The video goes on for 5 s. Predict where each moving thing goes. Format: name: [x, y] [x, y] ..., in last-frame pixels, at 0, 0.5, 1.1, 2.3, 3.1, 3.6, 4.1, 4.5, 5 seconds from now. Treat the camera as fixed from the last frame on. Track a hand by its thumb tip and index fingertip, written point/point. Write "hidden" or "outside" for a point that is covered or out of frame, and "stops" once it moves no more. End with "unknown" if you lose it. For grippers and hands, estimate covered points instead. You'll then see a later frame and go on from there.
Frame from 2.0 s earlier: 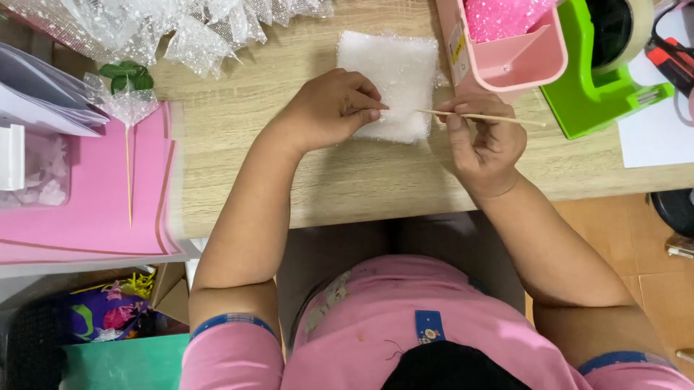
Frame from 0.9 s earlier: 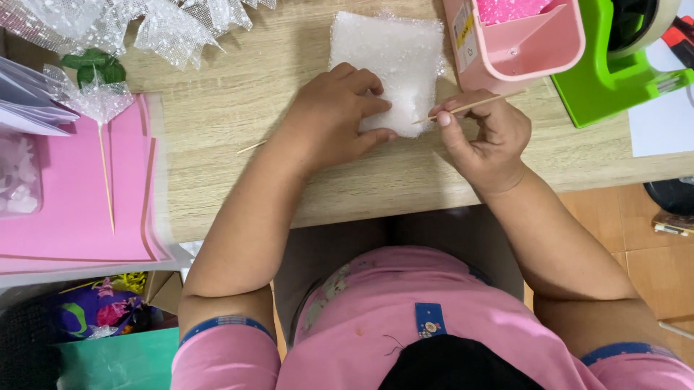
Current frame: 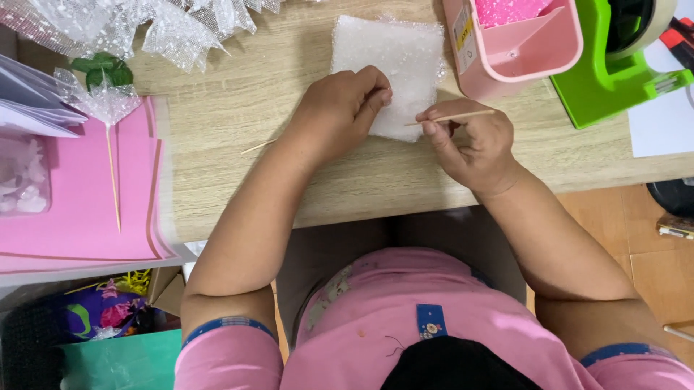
wooden skewer: [450, 117] [449, 137] [436, 117] [544, 61] outside outside [388, 31] [384, 34] [377, 42]
white glitter tulle square: [388, 76] [388, 72] [314, 27] [330, 33] [313, 64] [338, 83] [343, 83] stops
left hand: [385, 97]/[384, 101] [389, 103]/[387, 108] [265, 8]/[273, 17] [257, 21]/outside [245, 22]/[262, 19] [298, 41]/[302, 30] [277, 28]/[267, 23] [281, 28]/[270, 23] [284, 26]/[275, 23]
right hand: [427, 122]/[440, 129] [424, 130]/[430, 127] [418, 124]/[421, 121] [474, 55]/[497, 51] [406, 3]/outside [401, 9]/outside [382, 39]/[388, 32] [382, 38]/[387, 38] [374, 50]/[376, 47]

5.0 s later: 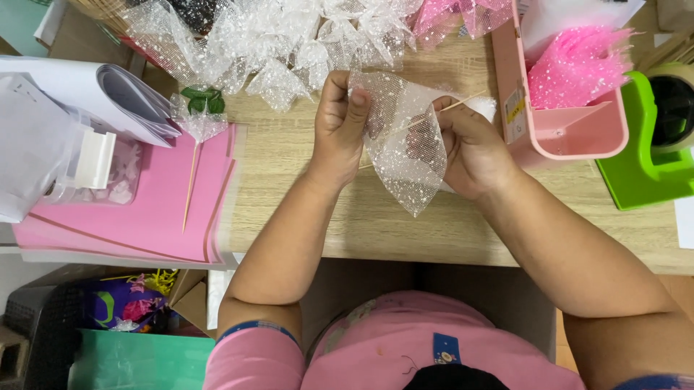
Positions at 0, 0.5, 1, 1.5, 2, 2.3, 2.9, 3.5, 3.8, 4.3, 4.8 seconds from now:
wooden skewer: [436, 113] [434, 113] [434, 114] [425, 121] [441, 108] [461, 94] [485, 86] [459, 138] [464, 144] stops
white glitter tulle square: [402, 139] [402, 139] [403, 139] [411, 142] [422, 119] [432, 104] [405, 88] [408, 81] [401, 79] [408, 73] [405, 74]
left hand: [363, 93]/[356, 89] [362, 90]/[357, 94] [364, 91]/[359, 94] [376, 96]/[378, 97] [367, 93]/[362, 60] [399, 112]/[365, 56] [456, 188]/[426, 150] [419, 135]/[412, 81] [392, 103]/[401, 81] [403, 103]/[407, 83] [393, 97]/[397, 79]
right hand: [432, 118]/[435, 116] [432, 118]/[436, 116] [430, 117]/[436, 116] [426, 121]/[428, 120] [445, 107]/[427, 99] [456, 89]/[438, 59] [471, 87]/[471, 93] [435, 125]/[447, 120] [434, 127]/[450, 129] [438, 123]/[456, 130] [438, 123]/[454, 133]

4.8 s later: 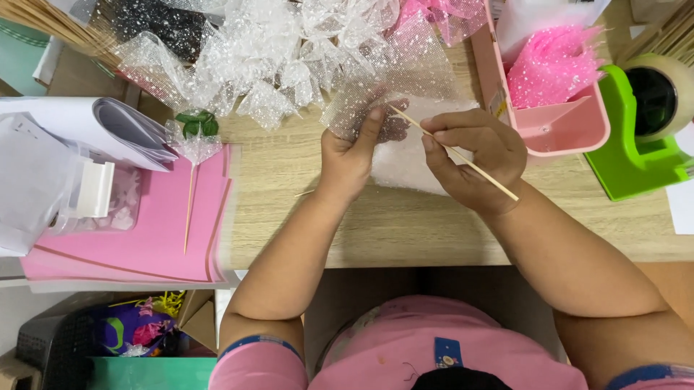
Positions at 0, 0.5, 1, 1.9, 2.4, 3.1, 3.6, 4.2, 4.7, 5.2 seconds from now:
wooden skewer: [452, 151] [445, 154] [446, 154] [443, 161] [425, 160] [396, 136] [411, 133] [423, 114] [424, 124] [428, 95]
white glitter tulle square: [388, 87] [386, 87] [387, 87] [405, 120] [409, 163] [366, 95] [379, 135] [419, 112] [410, 127] [430, 96]
left hand: [379, 109]/[381, 92] [389, 116]/[383, 99] [387, 115]/[383, 99] [395, 125]/[392, 116] [415, 160]/[405, 139] [355, 112]/[359, 119] [398, 125]/[400, 131] [318, 151]/[391, 128] [424, 135]/[419, 133] [431, 111]/[428, 113]
right hand: [422, 133]/[439, 141] [418, 135]/[434, 143] [419, 134]/[433, 144] [415, 138]/[427, 151] [423, 157]/[423, 165] [417, 162]/[411, 159] [421, 135]/[417, 136] [438, 108]/[437, 102] [422, 118]/[426, 107] [446, 104]/[450, 79]

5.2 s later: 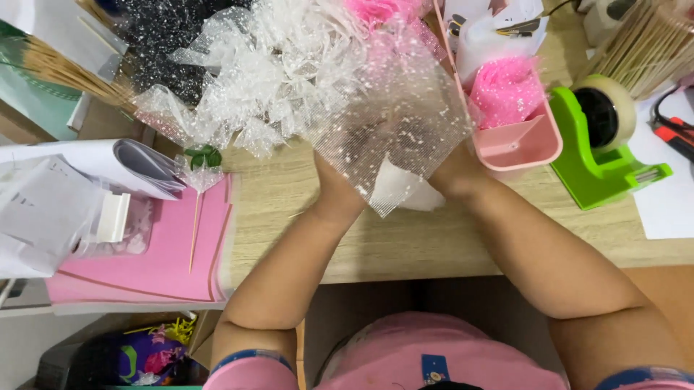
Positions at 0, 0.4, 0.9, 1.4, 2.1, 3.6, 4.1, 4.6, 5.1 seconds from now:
wooden skewer: [389, 121] [397, 123] [398, 144] [401, 153] [399, 153] [390, 147] [397, 148] [392, 161] [408, 179]
white glitter tulle square: [391, 121] [397, 113] [406, 94] [408, 91] [401, 97] [388, 102] [391, 106] [401, 109] [400, 141]
left hand: [391, 134]/[390, 136] [408, 125]/[408, 130] [400, 132]/[399, 132] [404, 135]/[405, 132] [403, 129]/[405, 130] [388, 124]/[397, 131] [398, 132]/[400, 127] [401, 135]/[401, 126] [409, 151]/[405, 123]
right hand: [408, 128]/[408, 107] [403, 117]/[406, 104] [397, 108]/[397, 113] [407, 112]/[408, 121] [406, 120]/[407, 130] [399, 125]/[398, 131] [404, 124]/[408, 125] [408, 126]/[412, 116] [393, 162]/[408, 131]

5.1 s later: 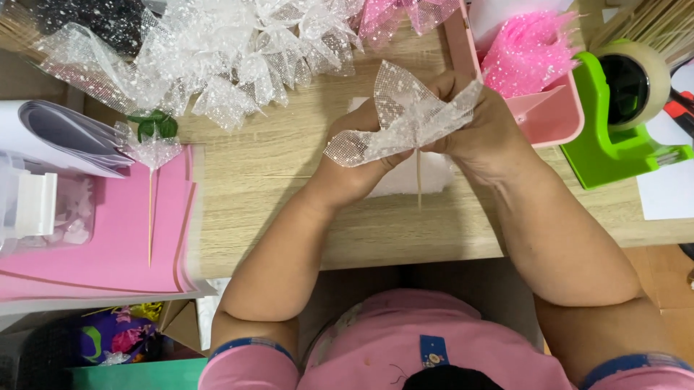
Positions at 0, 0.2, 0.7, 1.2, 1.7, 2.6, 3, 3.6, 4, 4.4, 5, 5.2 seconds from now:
wooden skewer: [419, 168] [414, 154] [416, 150] [418, 147] [429, 149] [437, 124] [442, 123] [555, 209] [565, 244] [589, 287] [622, 251] [614, 244]
white glitter tulle square: [410, 121] [402, 107] [401, 104] [396, 94] [384, 108] [385, 116] [379, 91] [460, 191] [461, 219] [520, 244] [574, 210] [569, 206]
strip of clear tape: hidden hidden hidden hidden hidden hidden hidden hidden hidden hidden [677, 129] [679, 144]
left hand: [422, 135]/[416, 98] [412, 131]/[401, 94] [413, 132]/[407, 104] [410, 127]/[400, 99] [410, 125]/[398, 103] [407, 125]/[393, 93] [378, 111]/[362, 116] [465, 198]/[473, 170] [473, 204]/[471, 212] [525, 240]/[524, 242] [573, 204]/[571, 206] [565, 200]/[563, 205]
right hand: [403, 148]/[418, 108] [397, 119]/[411, 103] [416, 126]/[412, 102] [416, 119]/[419, 98] [406, 124]/[410, 119] [408, 117]/[413, 111] [411, 117]/[419, 119] [474, 183]/[478, 188] [492, 217]/[498, 227] outside [687, 138]/[689, 153] outside

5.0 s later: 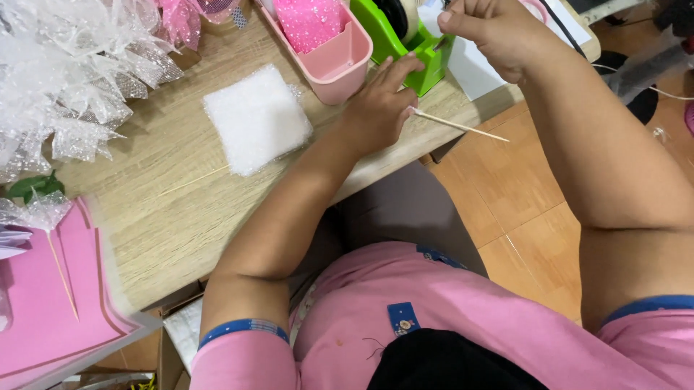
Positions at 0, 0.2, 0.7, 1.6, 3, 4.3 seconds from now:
wooden skewer: [458, 126] [452, 124] [445, 121] [444, 124] [234, 10] [226, 13]
white glitter tulle square: [412, 110] [409, 110] [407, 109] [407, 110] [204, 93] [209, 95]
strip of clear tape: [432, 15] [444, 27] [440, 48] [447, 59] [226, 103] [230, 80]
left hand: [409, 106]/[407, 108] [405, 107]/[403, 111] [398, 103]/[401, 110] [400, 105]/[405, 113] [213, 82]/[215, 76] [209, 76]/[209, 73]
right hand: [441, 19]/[449, 30] [462, 37]/[474, 51] [451, 56]/[460, 81] [449, 66]/[464, 81] [227, 85]/[235, 97] [226, 72]/[250, 85]

